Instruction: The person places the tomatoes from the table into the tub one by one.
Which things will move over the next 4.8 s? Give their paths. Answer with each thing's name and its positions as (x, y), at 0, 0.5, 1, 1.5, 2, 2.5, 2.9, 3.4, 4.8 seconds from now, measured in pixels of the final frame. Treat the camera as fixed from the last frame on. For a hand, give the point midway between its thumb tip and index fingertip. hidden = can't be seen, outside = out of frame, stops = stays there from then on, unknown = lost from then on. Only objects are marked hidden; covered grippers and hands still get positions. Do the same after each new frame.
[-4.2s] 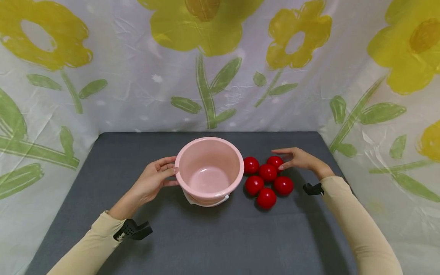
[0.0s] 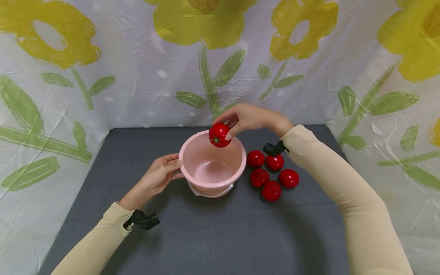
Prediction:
red tomato: (220, 135) (204, 144) (201, 154) (201, 159) (200, 164) (206, 179) stops
right hand: (216, 131) (200, 139) (195, 150) (192, 156) (190, 160) (191, 159) (194, 144) (216, 131) (267, 154)

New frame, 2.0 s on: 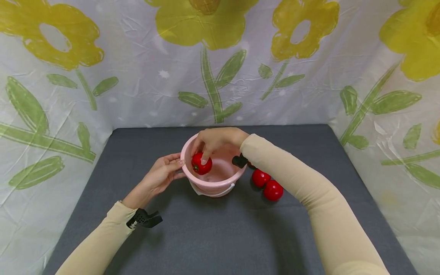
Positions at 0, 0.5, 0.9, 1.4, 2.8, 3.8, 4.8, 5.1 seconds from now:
red tomato: (201, 163) (207, 179) stops
red tomato: (273, 162) (273, 162) (273, 162) (273, 162) (273, 162) (272, 152) (268, 126) (261, 123)
right hand: (192, 160) (192, 159) (196, 144) (217, 131) (269, 153) (270, 151) (268, 125) (262, 121)

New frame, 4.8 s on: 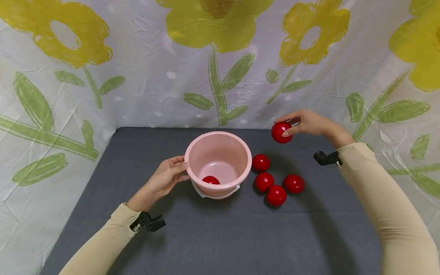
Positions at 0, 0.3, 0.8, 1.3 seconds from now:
red tomato: (282, 132) (277, 129) (261, 121) (244, 123)
right hand: (274, 129) (269, 125) (252, 118) (236, 121)

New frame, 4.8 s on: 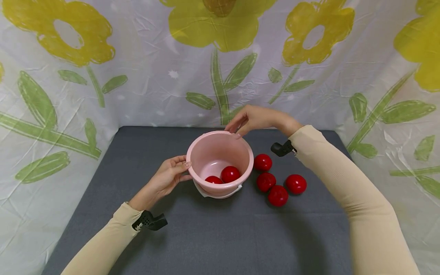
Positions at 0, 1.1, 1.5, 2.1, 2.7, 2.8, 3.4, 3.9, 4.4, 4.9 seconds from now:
red tomato: (263, 163) (263, 163) (263, 163) (263, 163) (262, 163) (263, 163) (266, 151) (269, 137) (260, 129) (242, 128)
right hand: (227, 134) (260, 138) (261, 148) (255, 158) (254, 161) (254, 161) (258, 149) (260, 133) (252, 125) (234, 124)

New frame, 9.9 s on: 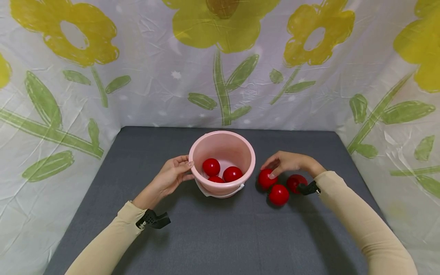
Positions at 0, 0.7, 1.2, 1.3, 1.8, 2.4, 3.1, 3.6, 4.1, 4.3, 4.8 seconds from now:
red tomato: (267, 178) (276, 142) (266, 131) (262, 129) (239, 131) (227, 161) stops
right hand: (261, 172) (269, 139) (260, 126) (255, 124) (233, 128) (216, 137) (214, 139) (232, 132) (261, 137) (265, 147) (260, 176)

